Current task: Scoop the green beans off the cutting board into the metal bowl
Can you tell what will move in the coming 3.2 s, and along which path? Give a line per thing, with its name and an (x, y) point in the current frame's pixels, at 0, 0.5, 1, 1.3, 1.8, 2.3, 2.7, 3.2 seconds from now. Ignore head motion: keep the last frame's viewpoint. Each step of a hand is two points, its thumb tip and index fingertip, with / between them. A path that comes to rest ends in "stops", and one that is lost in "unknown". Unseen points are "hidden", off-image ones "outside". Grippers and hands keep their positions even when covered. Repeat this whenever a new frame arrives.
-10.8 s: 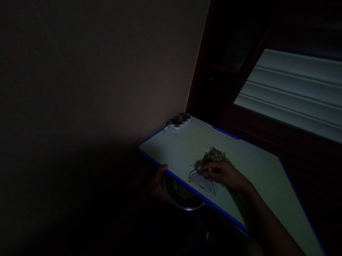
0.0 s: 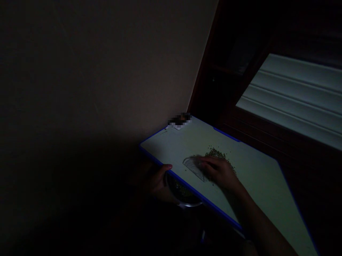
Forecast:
clear plastic protractor: (194, 168) (202, 160) (202, 159) (199, 161) (196, 164) (194, 171) (195, 177) (197, 179)
right hand: (204, 164)/(198, 159) (209, 156)/(206, 153) (211, 155)/(208, 151) (209, 158)/(205, 154) (205, 162)/(201, 158) (203, 167)/(197, 163) (202, 172)/(196, 168) (206, 176)/(199, 170)

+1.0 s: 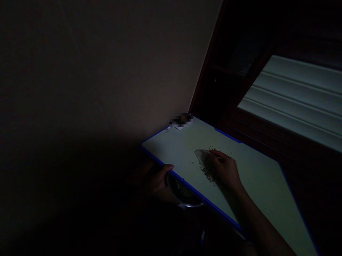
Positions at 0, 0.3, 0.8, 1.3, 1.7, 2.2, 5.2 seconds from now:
clear plastic protractor: (203, 159) (201, 162) (198, 165) (196, 172) (196, 177) (198, 180) (218, 161)
pile of green mung beans: (212, 161) (212, 161) (212, 161) (212, 161) (212, 161) (212, 161) (219, 165)
right hand: (213, 156)/(210, 152) (210, 158)/(206, 154) (206, 163)/(202, 159) (204, 168)/(199, 163) (203, 172)/(197, 168) (207, 177)/(200, 170) (226, 161)/(223, 157)

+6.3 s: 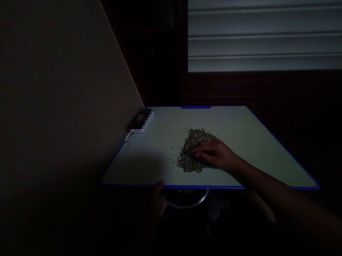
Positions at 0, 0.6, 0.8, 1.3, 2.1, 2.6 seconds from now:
clear plastic protractor: (189, 156) (188, 144) (197, 144) (217, 160) (218, 170) (217, 171)
right hand: (197, 156)/(190, 154) (205, 144)/(196, 137) (213, 141)/(206, 136) (232, 163)/(226, 153) (227, 170)/(219, 164) (227, 170)/(219, 165)

